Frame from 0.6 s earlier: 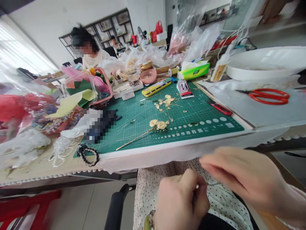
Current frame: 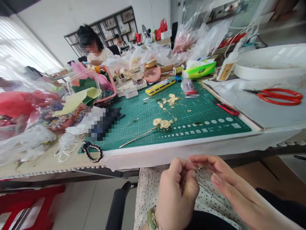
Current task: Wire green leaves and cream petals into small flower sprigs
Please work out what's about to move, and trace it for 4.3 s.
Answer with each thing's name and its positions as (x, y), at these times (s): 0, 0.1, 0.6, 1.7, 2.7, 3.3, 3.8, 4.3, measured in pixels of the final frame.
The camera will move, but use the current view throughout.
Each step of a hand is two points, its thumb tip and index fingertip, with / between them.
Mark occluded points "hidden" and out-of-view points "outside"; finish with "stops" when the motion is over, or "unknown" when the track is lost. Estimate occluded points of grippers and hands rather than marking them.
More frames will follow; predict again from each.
green leaf on thin wire: (200, 168) (203, 168) (204, 164) (212, 179) hidden hidden hidden hidden
left hand: (193, 171)/(194, 176) (197, 171)/(196, 177) (199, 165)/(195, 176) (204, 181)/(201, 188) (188, 171)/(197, 178) (186, 173)/(197, 182) (188, 171)/(198, 179) (188, 174)/(199, 183)
right hand: (209, 175)/(195, 161) (204, 168)/(191, 166) (196, 161)/(195, 168) (219, 177)/(217, 185) (197, 166)/(198, 181) (196, 168)/(200, 181) (198, 166)/(202, 180) (197, 164)/(202, 182)

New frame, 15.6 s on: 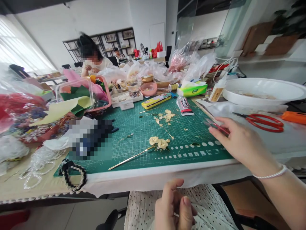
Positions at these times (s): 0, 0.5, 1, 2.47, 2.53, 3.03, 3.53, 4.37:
red thread snips: (219, 128) (215, 137) stops
right hand: (210, 128)/(211, 122) (201, 152)/(199, 156) outside/(193, 195) (224, 218)/(219, 215) outside (202, 221)/(201, 227) (213, 210)/(205, 209) outside

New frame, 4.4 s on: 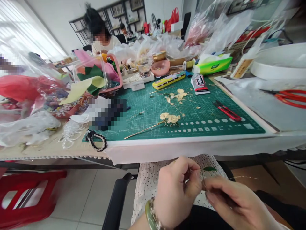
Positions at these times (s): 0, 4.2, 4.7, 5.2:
green leaf on thin wire: (209, 169) (232, 179) (207, 162) (194, 153)
left hand: (195, 172)/(198, 177) (215, 186)/(213, 191) (190, 170)/(198, 174) (190, 154)/(185, 166)
right hand: (205, 187)/(197, 188) (201, 164)/(203, 170) (219, 174)/(210, 173) (214, 113)/(217, 116)

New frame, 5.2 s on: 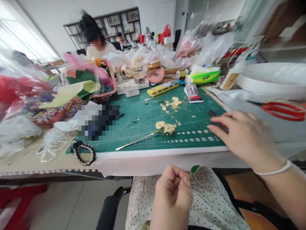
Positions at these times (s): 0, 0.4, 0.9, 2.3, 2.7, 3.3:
green leaf on thin wire: (195, 169) (191, 171) (182, 163) (195, 173) (213, 187) (208, 181)
left hand: (193, 173)/(186, 184) (185, 174)/(186, 187) (183, 168)/(178, 177) (195, 185)/(188, 191) (191, 195)/(201, 206) (191, 191)/(203, 204)
right hand: (211, 123)/(213, 126) (179, 129)/(180, 134) (198, 181)/(204, 175) unknown

